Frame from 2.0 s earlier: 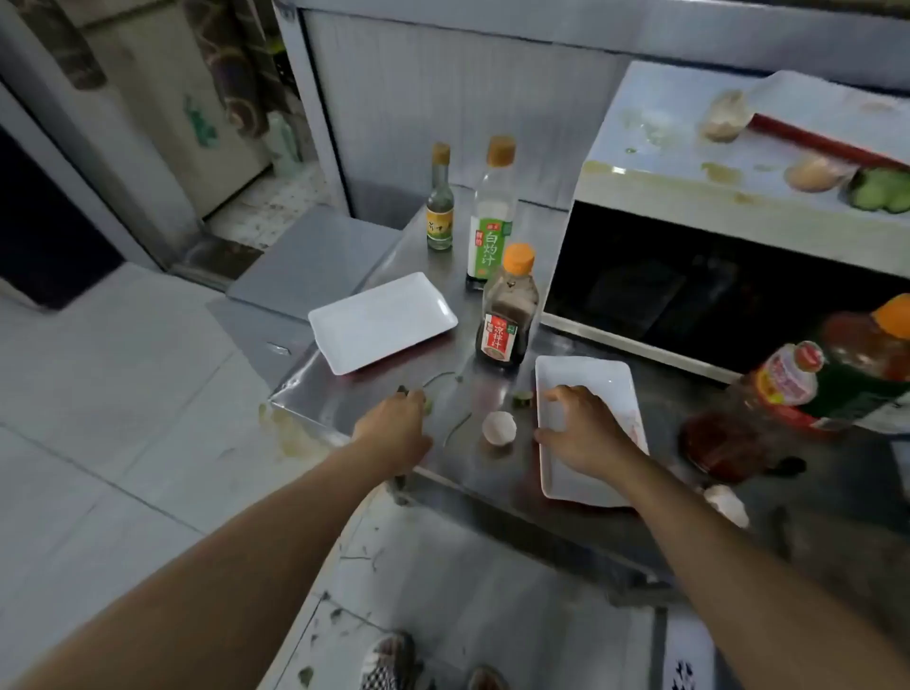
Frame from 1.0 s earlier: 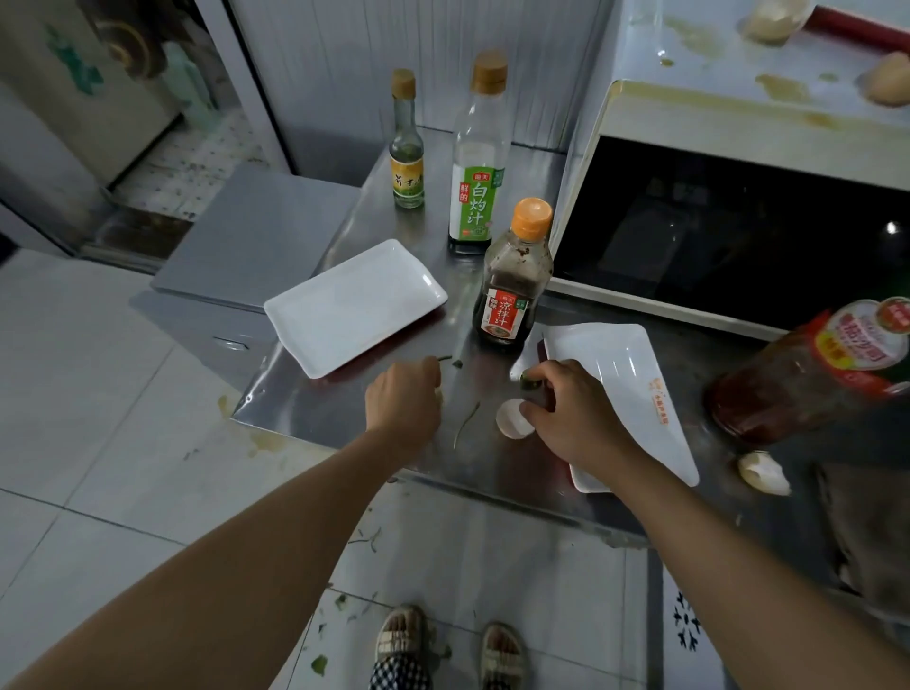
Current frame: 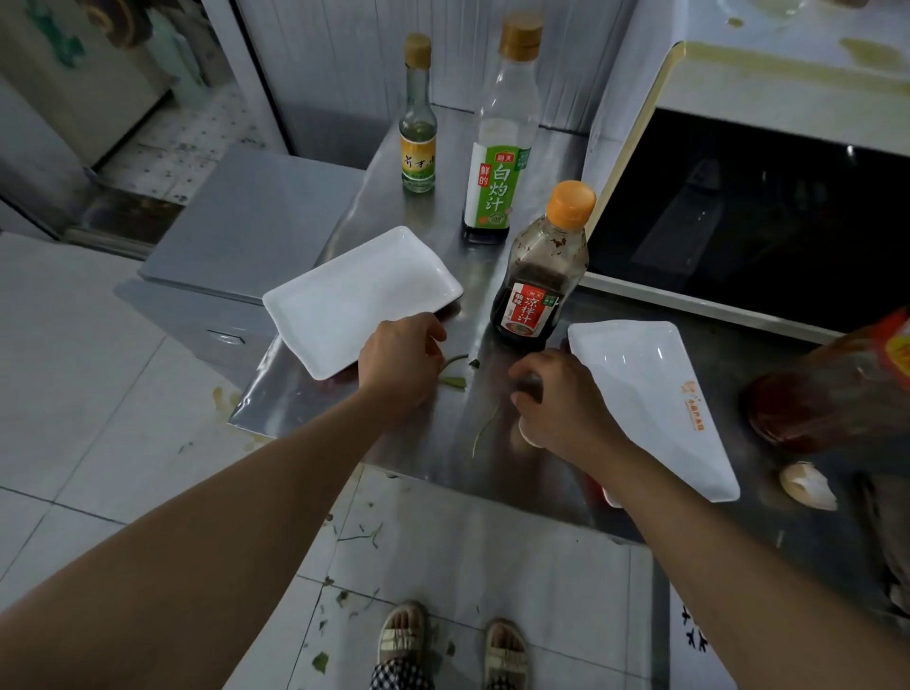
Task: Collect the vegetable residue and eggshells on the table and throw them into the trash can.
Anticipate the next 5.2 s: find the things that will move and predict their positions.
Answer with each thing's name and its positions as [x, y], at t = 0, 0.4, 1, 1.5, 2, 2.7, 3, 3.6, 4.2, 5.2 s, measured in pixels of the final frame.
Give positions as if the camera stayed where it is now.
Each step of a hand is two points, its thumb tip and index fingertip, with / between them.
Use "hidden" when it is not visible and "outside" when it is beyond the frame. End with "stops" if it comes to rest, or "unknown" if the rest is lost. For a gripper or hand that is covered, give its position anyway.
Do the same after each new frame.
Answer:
short green vegetable strip: [452, 381] [453, 380] [430, 366] [407, 353] [387, 353] [408, 355] [400, 361] [401, 360] [419, 351] [410, 409]
curved green stem: [454, 360] [454, 360] [454, 360] [454, 360] [443, 371] [398, 340] [398, 344] [393, 347] [408, 331] [399, 390]
left hand: [435, 352]/[443, 334] [404, 359]/[417, 340] [383, 320]/[407, 320] [383, 311]/[424, 316] [369, 313]/[399, 314] [373, 310]/[427, 317] [369, 317]/[415, 324] [368, 317]/[413, 324] [383, 296]/[430, 312] [378, 358]/[428, 372]
right hand: [512, 391]/[510, 369] [457, 378]/[460, 361] [451, 336]/[450, 330] [464, 317]/[454, 309] [460, 356]/[456, 357] [413, 320]/[411, 315] [486, 340]/[477, 328] [485, 347]/[482, 351] [437, 306]/[421, 304] [492, 416]/[490, 417]

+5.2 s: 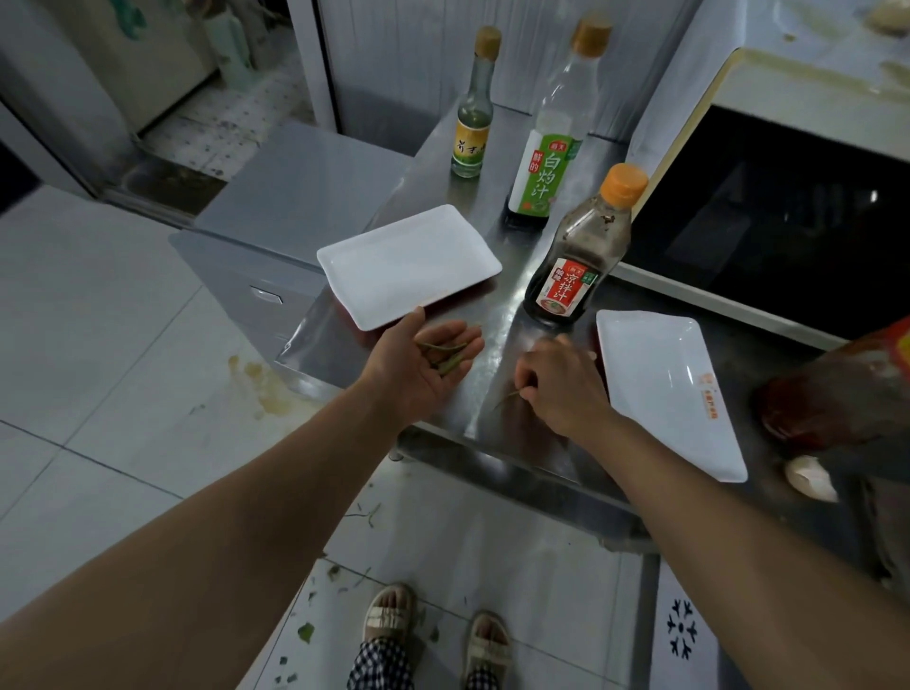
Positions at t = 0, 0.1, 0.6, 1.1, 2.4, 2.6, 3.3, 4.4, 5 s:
short green vegetable strip: [451, 361] [451, 363] [485, 342] [493, 343] [463, 350] [461, 348] [446, 323] [415, 329] [454, 330]
curved green stem: [439, 346] [440, 347] [474, 326] [480, 327] [453, 335] [450, 332] [426, 309] [396, 315] [437, 312]
thin green stem: [506, 397] [499, 396] [500, 305] [497, 332] [466, 340] [466, 338] [434, 314] [426, 315] [468, 318]
round cucumber end: [582, 355] [582, 355] [582, 355] [582, 355] [578, 356] [568, 338] [448, 307] [413, 312] [455, 312]
left hand: [426, 312]/[471, 328] [426, 314]/[472, 330] [449, 289]/[506, 306] [457, 287]/[512, 304] [433, 297]/[482, 312] [430, 295]/[478, 311] [411, 268]/[465, 284] [383, 279]/[429, 292] [427, 272]/[476, 287]
right hand: [520, 384]/[518, 384] [523, 382]/[522, 387] [524, 300]/[523, 300] [592, 302]/[577, 297] [578, 349]/[585, 339] [571, 339]/[566, 332] [461, 292]/[457, 279] [483, 319]/[487, 322] [484, 266]/[484, 273]

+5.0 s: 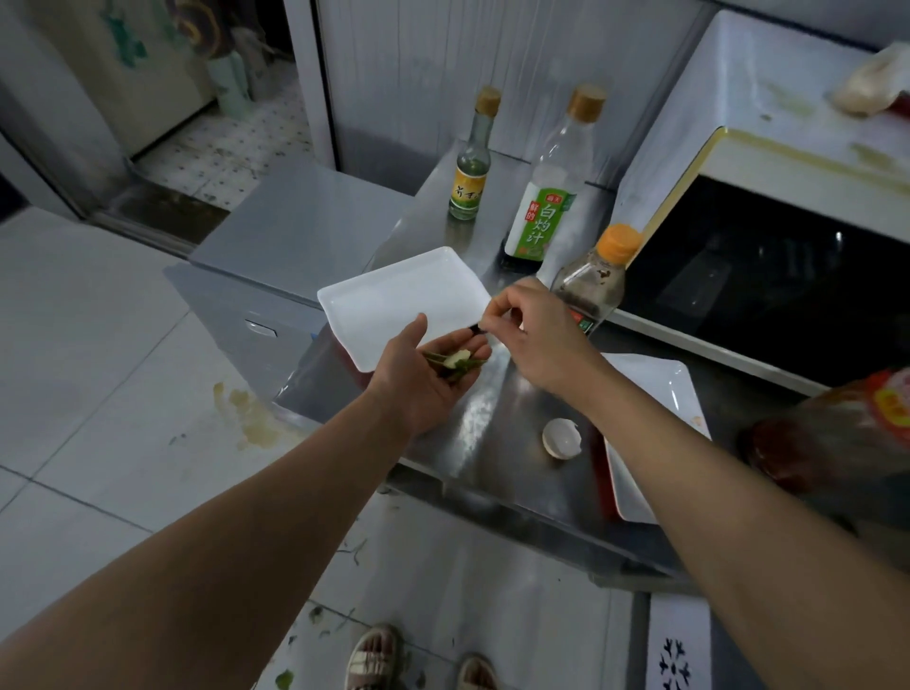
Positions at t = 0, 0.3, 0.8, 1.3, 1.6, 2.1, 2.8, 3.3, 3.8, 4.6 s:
white-lined eggshell half: [562, 438] [562, 438] [563, 439] [581, 435] [649, 448] [856, 533] [896, 545] [907, 553] outside outside
cracked brown eggshell half: [799, 518] [799, 518] [799, 518] [799, 518] [799, 518] [799, 518] [799, 518] [816, 528] [840, 543] [895, 573]
short green vegetable strip: [455, 376] [489, 384] hidden hidden hidden hidden hidden hidden hidden hidden
curved green stem: [438, 357] [472, 364] [464, 390] [484, 403] hidden hidden hidden hidden hidden hidden
thin green stem: [469, 364] [506, 371] [500, 398] [520, 414] hidden hidden hidden hidden hidden hidden
round cucumber end: [456, 359] [494, 367] [485, 403] [506, 415] [567, 424] [700, 477] [749, 493] [751, 504] [752, 508] [740, 523]
left hand: [429, 318]/[477, 334] [466, 321]/[512, 345] [459, 352]/[505, 373] [484, 364]/[526, 389] [546, 368]/[591, 397] [680, 412]/[724, 455] [718, 432]/[765, 472] [724, 442]/[767, 480] [730, 444]/[773, 482] [721, 457]/[764, 503]
right hand: [486, 315]/[485, 321] [525, 339]/[531, 336] [561, 452]/[563, 397] [559, 450]/[565, 401] [611, 459]/[623, 413] [766, 520]/[798, 498] [782, 522]/[807, 503] [778, 527]/[809, 499] [785, 537]/[820, 514] [755, 569]/[778, 576]

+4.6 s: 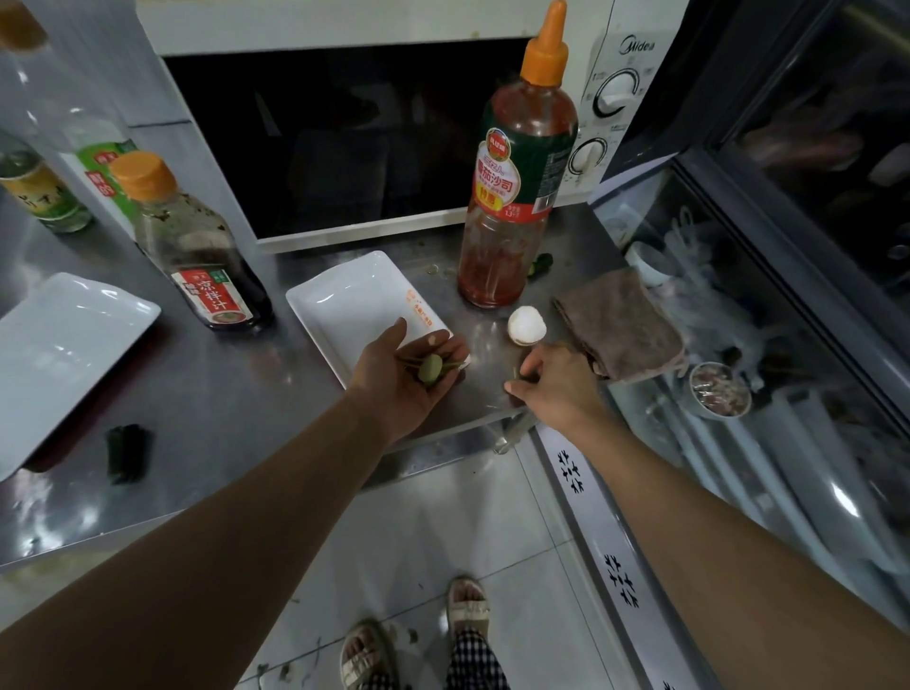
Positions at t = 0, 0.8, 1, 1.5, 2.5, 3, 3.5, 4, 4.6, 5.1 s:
white-lined eggshell half: [526, 324] [526, 324] [526, 324] [526, 324] [508, 310] [494, 266] outside outside outside outside
cracked brown eggshell half: [525, 339] [525, 339] [525, 339] [525, 339] [501, 325] [490, 282] [422, 59] outside outside outside
round cucumber end: [429, 368] [439, 350] [443, 335] [434, 323] [415, 323] [383, 289] [262, 140] outside outside outside
small pale vegetable sliver: hidden [502, 316] [471, 291] hidden hidden hidden hidden hidden hidden hidden
left hand: [410, 320]/[451, 337] [415, 302]/[451, 320] [416, 286]/[465, 302] [405, 275]/[454, 289] [389, 284]/[428, 294] [354, 235]/[410, 248] [212, 45]/[293, 70] outside outside outside
right hand: [505, 384]/[521, 378] [518, 324]/[511, 328] [489, 298]/[485, 303] [483, 271]/[471, 276] [489, 335]/[507, 312] [473, 302]/[495, 266] [412, 123]/[458, 68] outside outside outside

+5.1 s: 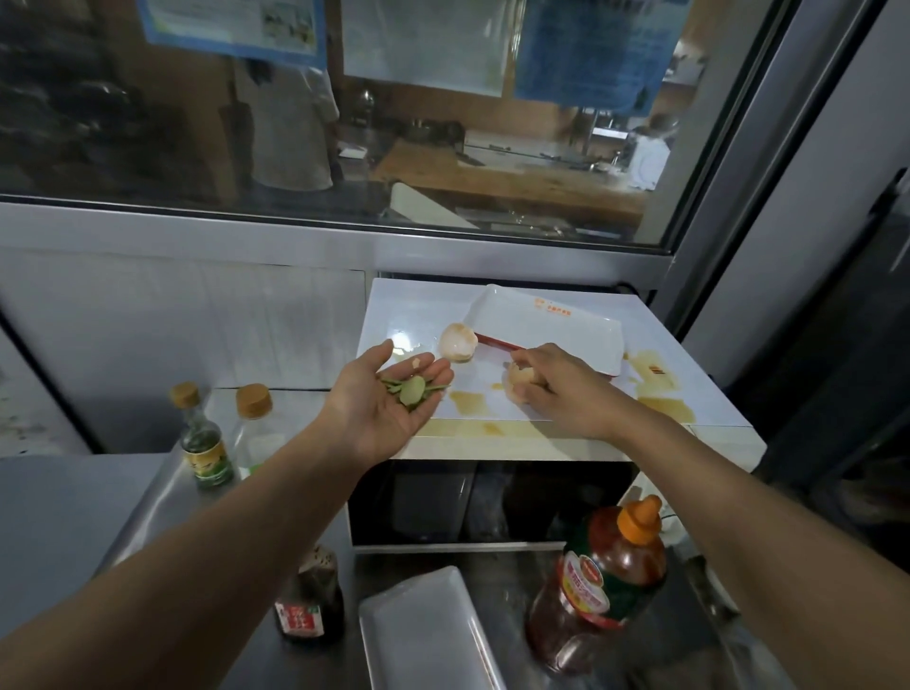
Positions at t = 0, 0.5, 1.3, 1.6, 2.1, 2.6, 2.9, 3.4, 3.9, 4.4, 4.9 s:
white-lined eggshell half: [525, 374] [521, 375] [498, 321] [456, 316] [447, 332] [456, 329] [478, 335] [518, 402] [588, 608] outside hidden
cracked brown eggshell half: [519, 380] [516, 381] [493, 327] [453, 323] [446, 337] [454, 334] [475, 341] [515, 411] [583, 624] outside hidden
brown eggshell half: [516, 388] [515, 388] [491, 334] [453, 330] [447, 344] [454, 339] [475, 348] [513, 417] [577, 628] outside hidden
pale eggshell half: [456, 343] [456, 343] [456, 343] [456, 343] [447, 351] [456, 346] [477, 355] [516, 428] [577, 642] outside hidden
round cucumber end: [412, 390] [408, 390] [397, 369] [389, 359] [382, 360] [388, 362] [408, 375] [430, 462] [444, 648] outside hidden
left hand: [398, 345]/[440, 361] [394, 345]/[435, 362] [382, 324]/[425, 341] [373, 316]/[415, 333] [365, 320]/[406, 334] [372, 320]/[413, 336] [391, 330]/[435, 344] [417, 404]/[464, 426] [442, 561]/[502, 608] outside unknown
right hand: [517, 385]/[515, 381] [514, 398]/[507, 361] [484, 341]/[479, 299] [455, 330]/[444, 296] [447, 359]/[434, 312] [462, 347]/[442, 308] [478, 358]/[462, 311] [512, 428]/[492, 365] [573, 645]/[565, 535] outside unknown

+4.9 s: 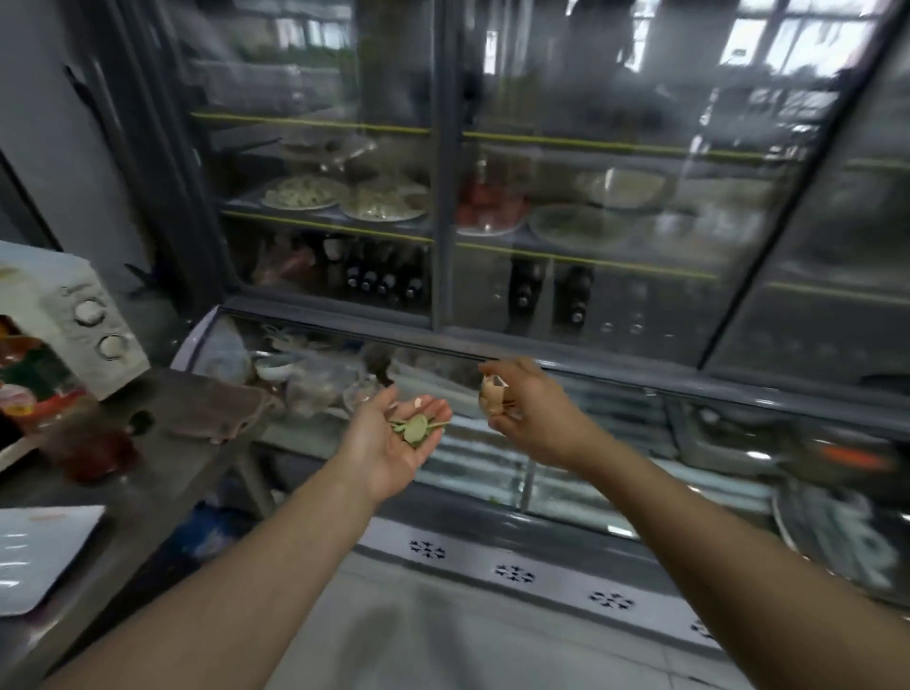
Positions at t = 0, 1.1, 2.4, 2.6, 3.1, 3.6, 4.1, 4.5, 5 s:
white-lined eggshell half: [493, 388] outside outside outside outside outside outside outside outside
cracked brown eggshell half: [492, 396] outside outside outside outside outside outside outside outside
brown eggshell half: [491, 403] outside outside outside outside outside outside outside outside
pale eggshell half: [492, 410] outside outside outside outside outside outside outside outside
round cucumber end: [415, 428] outside outside outside outside outside outside outside hidden
left hand: [402, 389]/[440, 400] outside outside outside outside outside outside outside outside
right hand: [490, 416]/[478, 364] outside outside outside outside outside outside outside outside

